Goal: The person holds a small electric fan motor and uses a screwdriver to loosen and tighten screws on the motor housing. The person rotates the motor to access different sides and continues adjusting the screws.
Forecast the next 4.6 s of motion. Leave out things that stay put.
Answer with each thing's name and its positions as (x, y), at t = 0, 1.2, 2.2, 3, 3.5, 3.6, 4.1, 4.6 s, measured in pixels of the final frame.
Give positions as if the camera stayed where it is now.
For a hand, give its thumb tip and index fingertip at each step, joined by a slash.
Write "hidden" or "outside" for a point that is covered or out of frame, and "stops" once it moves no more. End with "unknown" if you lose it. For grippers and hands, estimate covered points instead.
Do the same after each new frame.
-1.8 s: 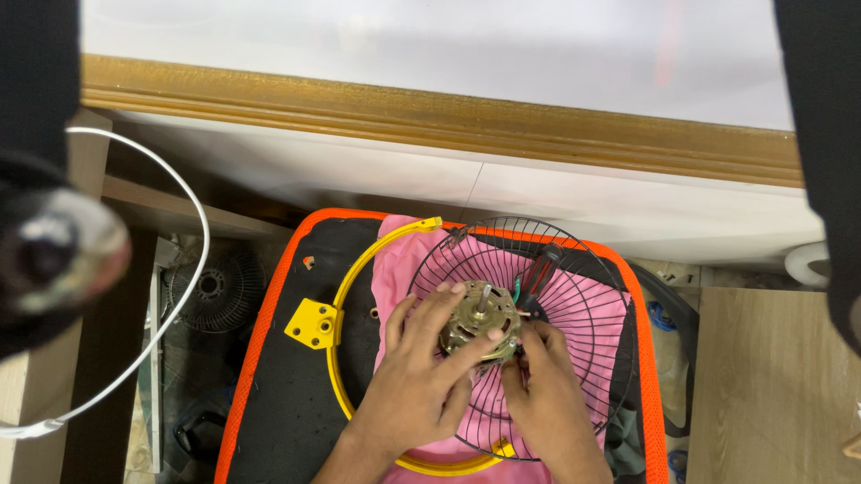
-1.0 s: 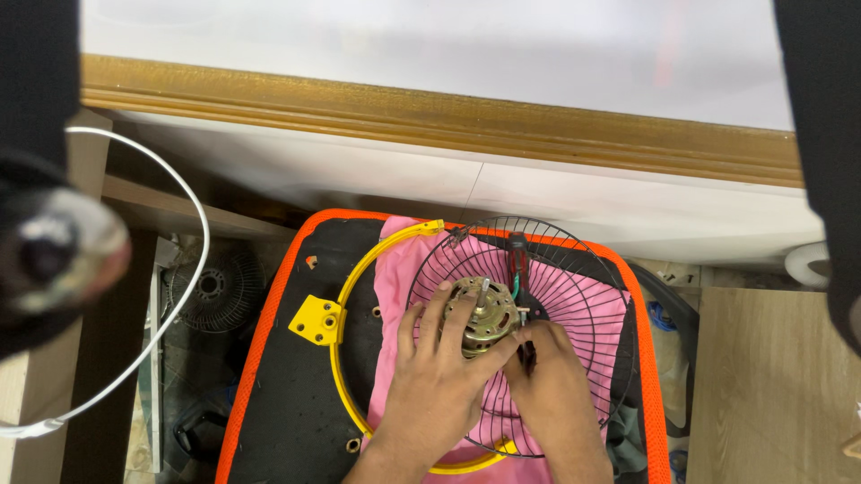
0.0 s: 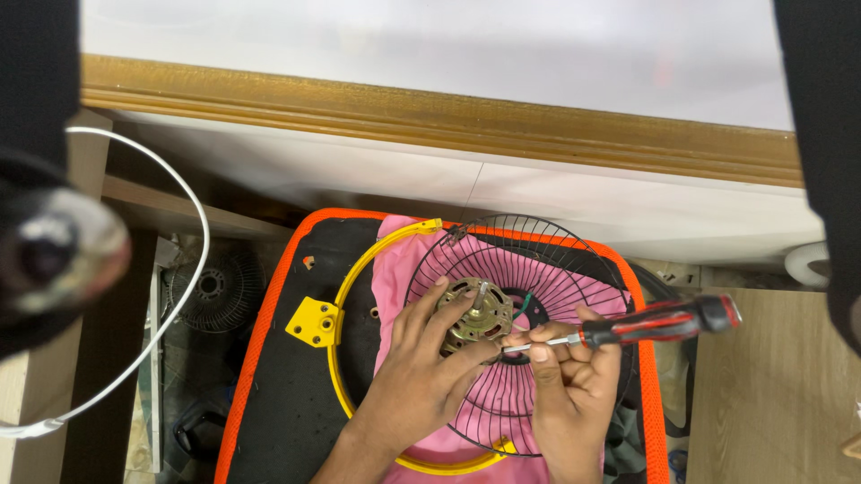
red and black screwdriver: (627, 329) (571, 300) (548, 308) (540, 307) (541, 315) (536, 303) (561, 306) (642, 289)
left hand: (483, 370)/(497, 348) (510, 367)/(502, 340) (481, 371)/(475, 320) (469, 375)/(476, 321) (471, 374)/(471, 330) (476, 376)/(472, 333) (465, 372)/(471, 329) (469, 378)/(471, 334)
right hand: (535, 348)/(575, 307) (514, 347)/(513, 332) (483, 345)/(483, 332) (472, 347)/(478, 318) (473, 353)/(481, 326) (477, 349)/(483, 337) (480, 346)/(489, 339) (552, 325)/(540, 326)

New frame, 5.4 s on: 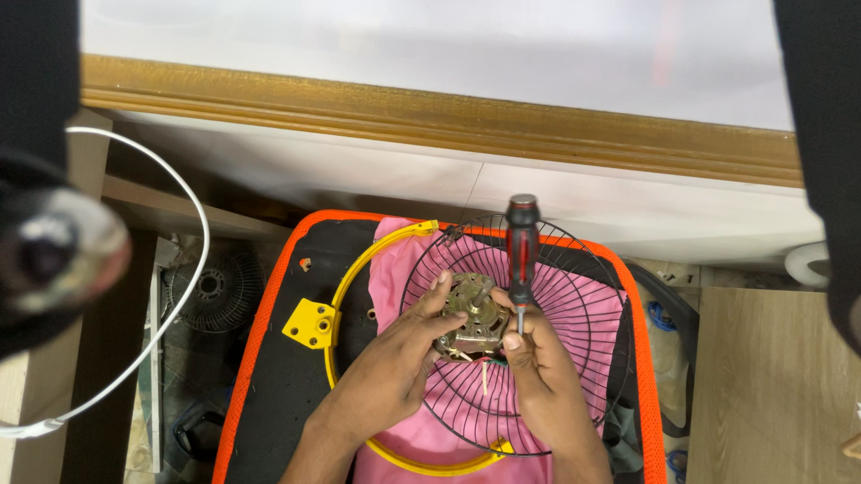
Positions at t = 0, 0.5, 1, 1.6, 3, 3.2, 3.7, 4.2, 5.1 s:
small brass-colored fan motor: (471, 316) (477, 316) (483, 316) (488, 312) (477, 306) stops
red and black screwdriver: (521, 269) (499, 263) (512, 259) (617, 306) (562, 308) (550, 312) (518, 257) (560, 281) (545, 280)
left hand: (437, 352)/(462, 315) (454, 372)/(438, 304) (450, 360)/(446, 308) (469, 368)/(459, 327) (479, 358)/(464, 304) (479, 356)/(462, 304) (474, 351)/(458, 299) (477, 356)/(462, 303) (479, 357)/(464, 304)
right hand: (509, 336)/(492, 310) (522, 331)/(500, 321) (529, 329)/(508, 312) (529, 335)/(515, 337) (489, 336)/(486, 328) (485, 337)/(485, 332) (473, 330)/(495, 311) (468, 332)/(484, 317) (474, 329)/(479, 315)

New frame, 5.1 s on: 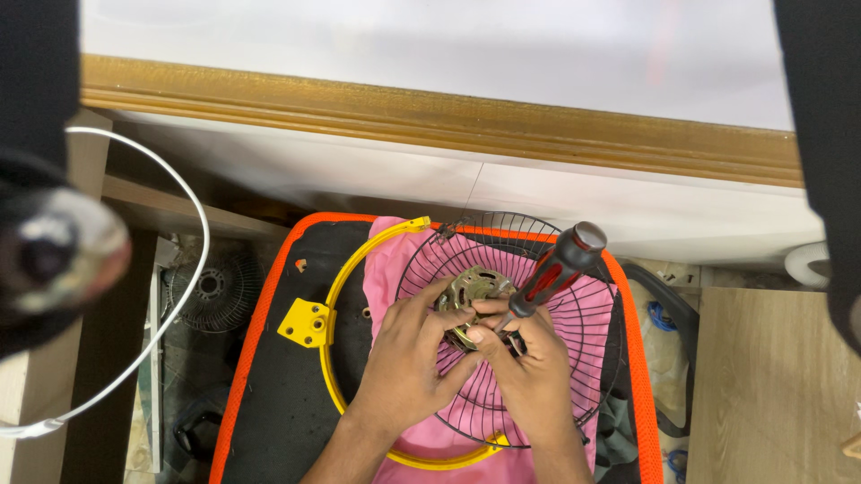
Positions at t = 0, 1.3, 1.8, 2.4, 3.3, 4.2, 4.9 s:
small brass-colored fan motor: (476, 307) (475, 307) (475, 307) (476, 307) (473, 307) (477, 332) (469, 304)
red and black screwdriver: (545, 282) (554, 273) (552, 272) (551, 275) (562, 297) (594, 418) (614, 299)
left hand: (479, 359)/(464, 306) (468, 357)/(462, 304) (466, 358)/(462, 305) (466, 360)/(465, 310) (480, 358)/(455, 299) (473, 387)/(455, 331) (453, 354)/(444, 298)
right hand: (474, 331)/(479, 317) (491, 332)/(486, 320) (489, 331)/(486, 318) (486, 333)/(497, 326) (482, 336)/(474, 319) (478, 389)/(479, 381) (546, 313)/(531, 302)

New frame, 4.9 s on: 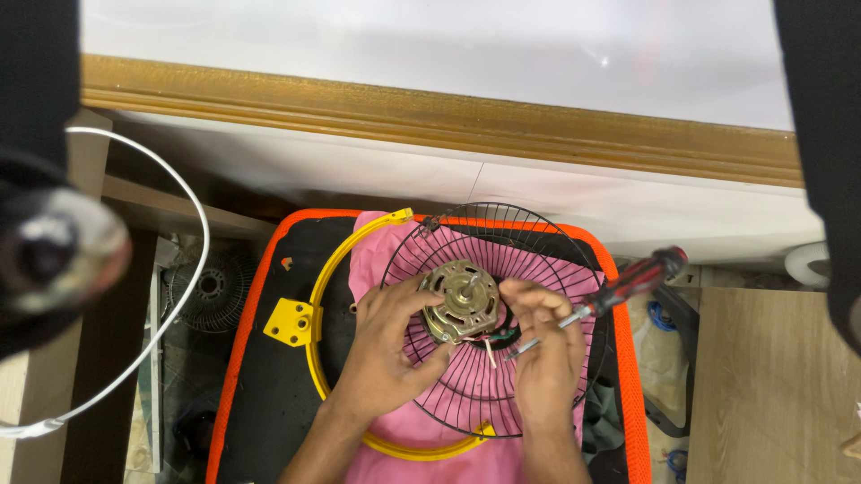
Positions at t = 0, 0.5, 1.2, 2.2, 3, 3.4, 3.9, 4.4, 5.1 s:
small brass-colored fan motor: (461, 302) (469, 303) (441, 332) (440, 334) (441, 335) (437, 329) (438, 333) (453, 336) (451, 342)
red and black screwdriver: (607, 297) (559, 277) (572, 293) (517, 282) (516, 281) (540, 287) (482, 318) (487, 289) (487, 289)
left hand: (446, 352)/(437, 296) (447, 349)/(443, 297) (458, 385)/(430, 283) (423, 378)/(435, 284) (432, 383)/(438, 287) (436, 372)/(428, 286) (441, 375)/(419, 296) (457, 383)/(441, 297) (454, 370)/(438, 308)
right hand: (539, 311)/(523, 300) (526, 311)/(497, 290) (529, 325)/(499, 302) (488, 328)/(471, 305) (488, 324)/(473, 306) (519, 339)/(516, 315) (490, 367)/(504, 345) (494, 336)/(503, 320) (496, 342)/(505, 291)

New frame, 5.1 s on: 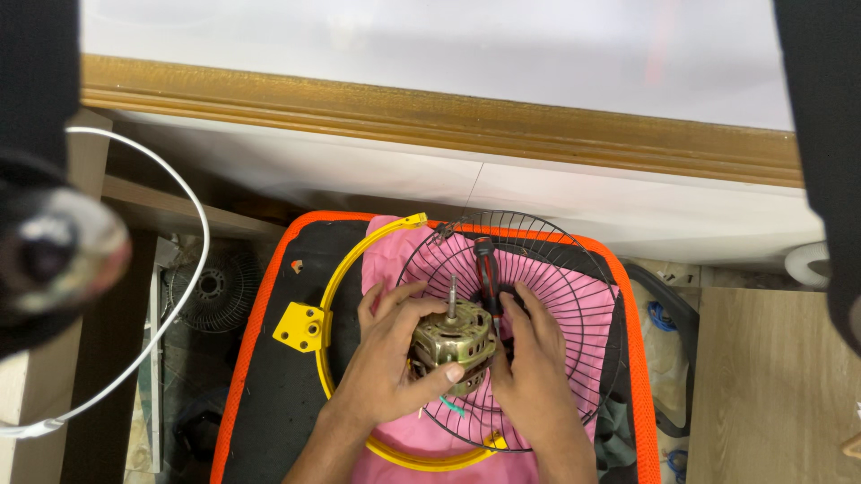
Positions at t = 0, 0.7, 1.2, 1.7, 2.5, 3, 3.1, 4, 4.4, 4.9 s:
small brass-colored fan motor: (453, 344) (441, 322) (444, 333) (452, 317) (447, 311) (446, 314) (446, 314) (455, 321) (454, 325) (454, 333)
red and black screwdriver: (491, 289) (498, 292) (627, 335) (518, 419) (488, 420) (484, 424) (485, 424) (489, 443) (484, 451) (485, 459)
left hand: (457, 373)/(441, 309) (448, 371)/(437, 291) (447, 377)/(420, 307) (463, 363)/(428, 306) (461, 353)/(426, 295) (455, 356)/(424, 298) (452, 357)/(425, 297) (457, 368)/(428, 311) (457, 371)/(424, 318) (455, 380)/(426, 322)
right hand: (498, 344)/(508, 293) (516, 323)/(515, 318) (571, 346)/(566, 336) (496, 420)/(485, 382) (459, 409)/(471, 391) (456, 414)/(469, 398) (457, 412)/(470, 396) (455, 436)/(489, 419) (447, 443)/(488, 431) (448, 453)/(488, 439)

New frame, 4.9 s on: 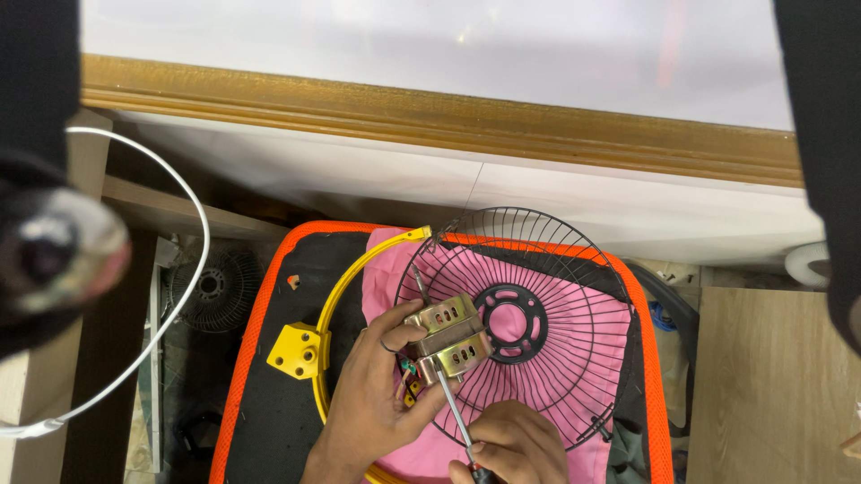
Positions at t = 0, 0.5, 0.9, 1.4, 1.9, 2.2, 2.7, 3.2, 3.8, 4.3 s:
small brass-colored fan motor: (448, 337) (449, 326) (449, 313) (444, 307) (443, 308) (444, 312) (446, 316) (454, 319) stops
red and black screwdriver: (479, 467) (474, 460) (474, 437) (466, 438) (473, 434) (474, 437) (477, 447) (482, 444) (484, 451) (482, 452)
left hand: (449, 385)/(419, 327) (456, 373)/(422, 311) (459, 356)/(424, 300) (452, 345)/(422, 291) (456, 367)/(417, 294) (453, 360)/(415, 296) (455, 360)/(419, 299) (460, 366)/(426, 303) (462, 369)/(431, 303) (464, 370)/(439, 305)
right hand: (441, 459)/(482, 446) (440, 445)/(476, 436) (442, 421)/(476, 413) (426, 428)/(456, 412) (430, 435)/(461, 409) (431, 459)/(467, 413) (449, 458)/(469, 418) (448, 444)/(470, 402) (448, 443)/(468, 408) (441, 448)/(452, 412)

